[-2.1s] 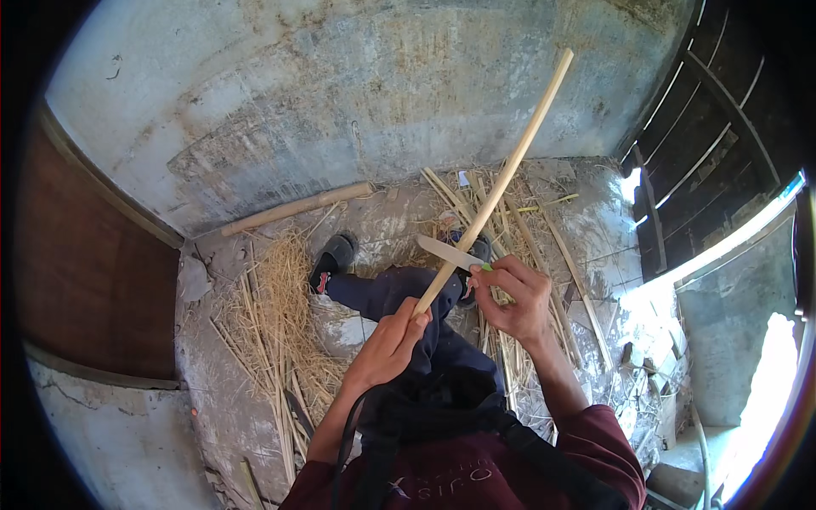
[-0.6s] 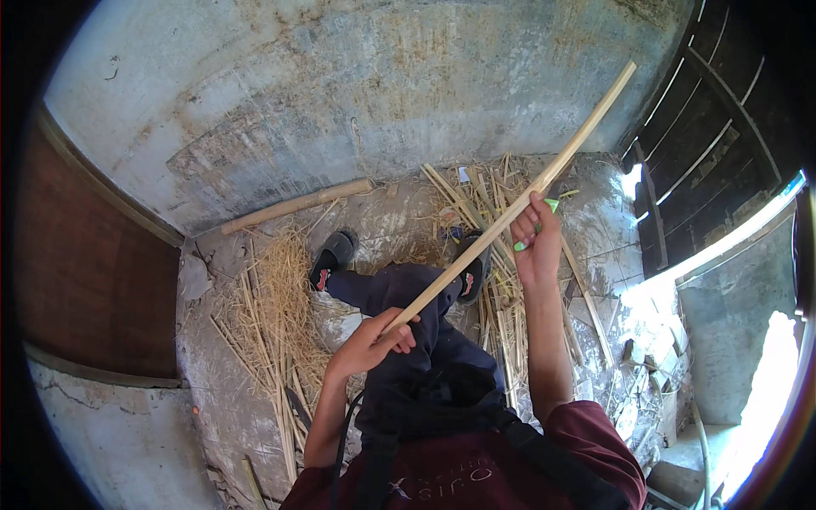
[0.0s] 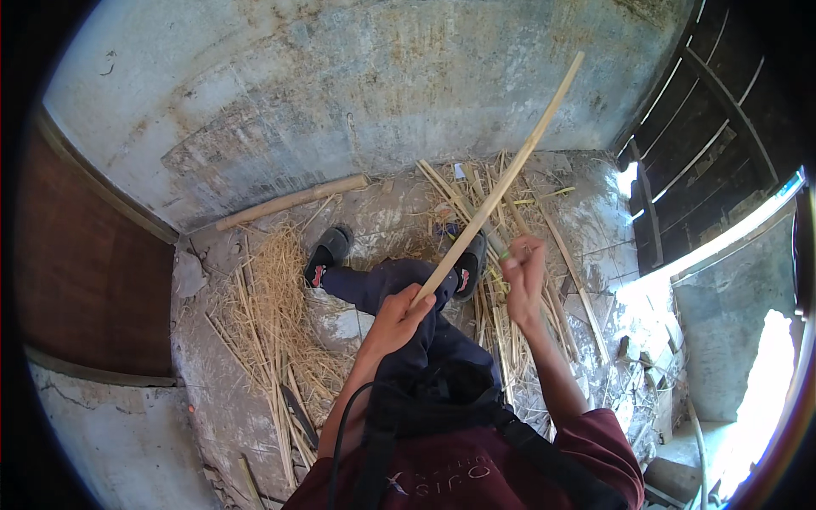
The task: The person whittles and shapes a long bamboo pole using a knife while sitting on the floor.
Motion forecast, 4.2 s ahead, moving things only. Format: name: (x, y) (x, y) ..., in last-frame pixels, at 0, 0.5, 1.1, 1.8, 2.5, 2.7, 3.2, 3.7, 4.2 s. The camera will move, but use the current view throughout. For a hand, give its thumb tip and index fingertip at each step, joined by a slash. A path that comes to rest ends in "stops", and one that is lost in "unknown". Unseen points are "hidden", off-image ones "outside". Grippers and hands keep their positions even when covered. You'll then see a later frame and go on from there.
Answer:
long pale bamboo strip: (502, 186) (503, 190) (486, 164) (481, 161) (479, 158) (474, 156) (500, 161) (492, 158) (487, 156)
knife with green handle: (501, 250) (435, 288) (420, 286) (464, 236) (449, 244) (493, 196) (423, 283) (444, 262) (423, 284)
left hand: (431, 299)/(425, 311) (430, 301)/(427, 302) (421, 301)/(423, 293) (417, 301)/(410, 311) (415, 303)/(408, 314) (415, 303)/(409, 315) (426, 302)/(423, 307) (420, 303)/(421, 306) (418, 300)/(425, 299)
right hand: (509, 255)/(517, 238) (443, 300)/(444, 291) (437, 300)/(430, 291) (469, 255)/(469, 252) (465, 260)/(461, 254) (501, 213)/(500, 208) (440, 297)/(434, 289) (459, 276)/(457, 274) (441, 298)/(435, 292)

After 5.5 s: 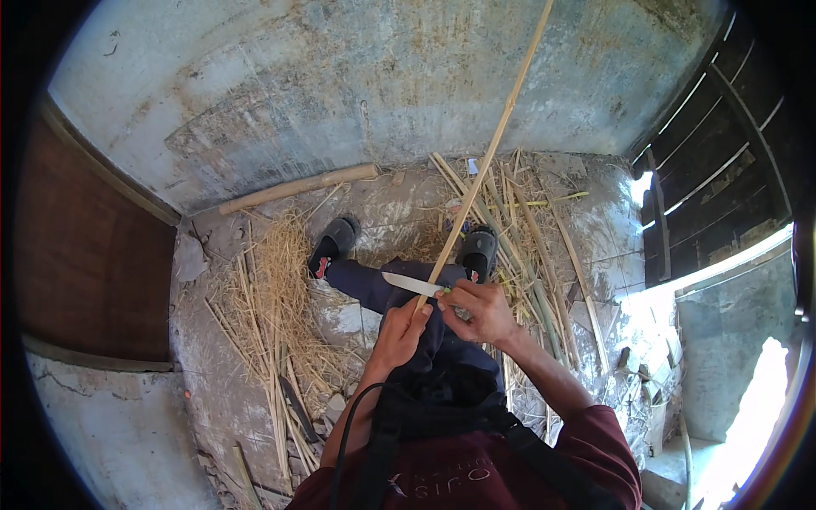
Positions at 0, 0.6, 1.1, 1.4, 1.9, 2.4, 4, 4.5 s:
long pale bamboo strip: (490, 156) (502, 156) (497, 161) (499, 151) (495, 150) (498, 154) (507, 143) (517, 137)
knife with green handle: (431, 289) (438, 282) (475, 248) (462, 260) (519, 191) (478, 230) (483, 230) (466, 255)
left hand: (428, 305)/(432, 307) (431, 303)/(431, 304) (429, 305)/(429, 308) (429, 304)/(428, 309) (426, 309)/(426, 314) (429, 306)/(427, 312) (456, 277)/(447, 281) (450, 282)/(448, 279)
right hand: (447, 305)/(442, 299) (458, 297)/(452, 291) (487, 266)/(487, 264) (481, 271)/(480, 271) (521, 209)/(523, 215) (488, 251)/(488, 250) (481, 244)/(474, 231) (474, 264)/(466, 250)

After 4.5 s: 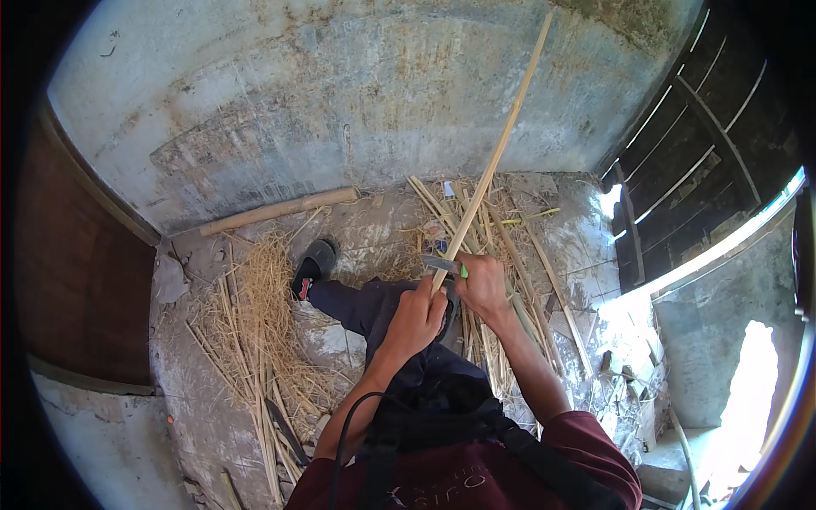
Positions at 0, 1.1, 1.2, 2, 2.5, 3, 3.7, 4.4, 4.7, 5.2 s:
long pale bamboo strip: (497, 156) (477, 155) (472, 154) (477, 148) (473, 149) (486, 150) (472, 152) (489, 151) stops
knife with green handle: (453, 266) (467, 244) (455, 260) (427, 273) (427, 274) (432, 272) (445, 257) (468, 211) (461, 215) (452, 224)
left hand: (441, 290)/(438, 289) (430, 288)/(427, 292) (428, 288)/(426, 294) (413, 275)/(416, 308) (411, 277)/(415, 309) (417, 274)/(420, 309) (426, 284)/(424, 304) (429, 292)/(430, 295) stops
right hand: (461, 274)/(452, 262) (467, 259)/(480, 229) (461, 271)/(472, 244) (446, 293)/(436, 278) (442, 293)/(433, 279) (448, 292)/(437, 277) (465, 269)/(455, 258) (482, 234)/(475, 223) (479, 235)/(471, 224) (475, 246)/(462, 233)

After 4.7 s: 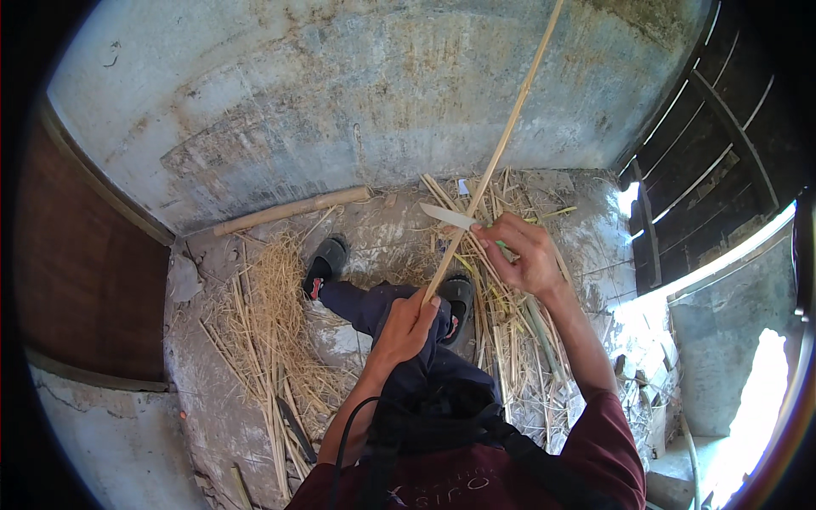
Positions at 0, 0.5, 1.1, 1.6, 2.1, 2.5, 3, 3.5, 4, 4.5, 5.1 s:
long pale bamboo strip: (498, 153) (497, 150) (495, 151) (502, 152) (508, 148) (512, 146) (513, 151) (506, 156) (509, 158) (512, 163) (535, 172)
knife with green handle: (468, 223) (458, 232) (457, 228) (490, 199) (537, 138) (500, 197) (447, 286) (488, 238) (454, 275) (452, 280) (456, 284)
right hand: (487, 244)/(478, 233) (482, 255)/(468, 243) (481, 251)/(469, 241) (508, 220)/(498, 211) (541, 160)/(536, 152) (516, 216)/(510, 209) (467, 303)/(455, 291) (497, 262)/(490, 249) (471, 296)/(459, 280) (469, 298)/(458, 286) (470, 303)/(462, 293)

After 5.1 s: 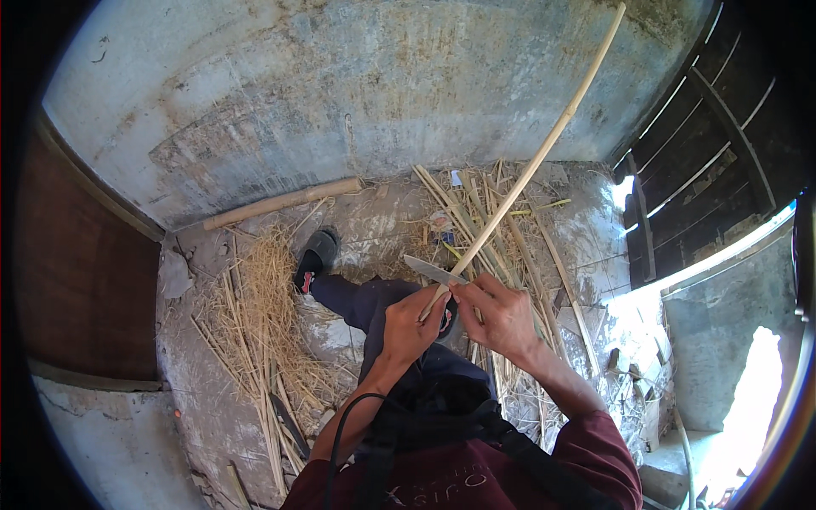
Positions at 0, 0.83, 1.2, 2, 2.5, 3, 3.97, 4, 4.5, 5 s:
knife with green handle: (451, 279) (493, 243) (489, 250) (491, 245) (515, 215) (527, 197) (526, 188) (529, 179) (552, 149) (565, 138)
right hand: (466, 299)/(458, 289) (508, 270)/(501, 257) (507, 270)/(502, 259) (506, 267)/(499, 256) (533, 236)/(527, 226) (543, 220)/(536, 209) (548, 203)/(543, 197) (552, 196)/(547, 190) (563, 174)/(556, 166) (578, 157)/(573, 147)

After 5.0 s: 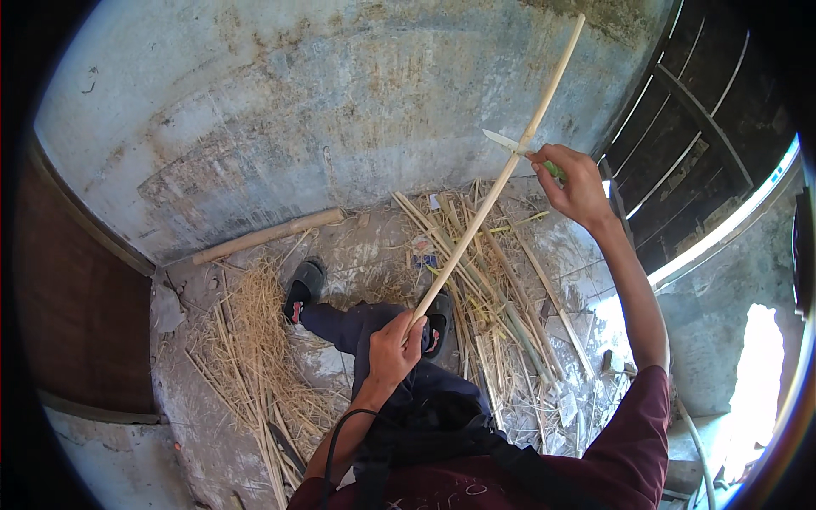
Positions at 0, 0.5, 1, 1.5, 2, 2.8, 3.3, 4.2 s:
long pale bamboo strip: (504, 177) (498, 178) (495, 177) (497, 169) (446, 155) (448, 158) (461, 175) (473, 193)
knife with green handle: (527, 153) (526, 146) (506, 164) (539, 147) (524, 254) (515, 258) (471, 270) (430, 301)
left hand: (423, 320)/(419, 312) (423, 319)/(419, 312) (420, 318)/(418, 312) (421, 318)/(416, 313) (408, 311)/(405, 314) (387, 322)/(396, 347) (385, 335)/(391, 357) (416, 326)/(406, 335)
right hand: (540, 169)/(535, 161) (542, 162)/(536, 156) (530, 173)/(522, 163) (546, 164)/(546, 158) (527, 257)/(527, 249) (521, 273)/(523, 259) (478, 288)/(480, 272) (442, 310)/(443, 305)

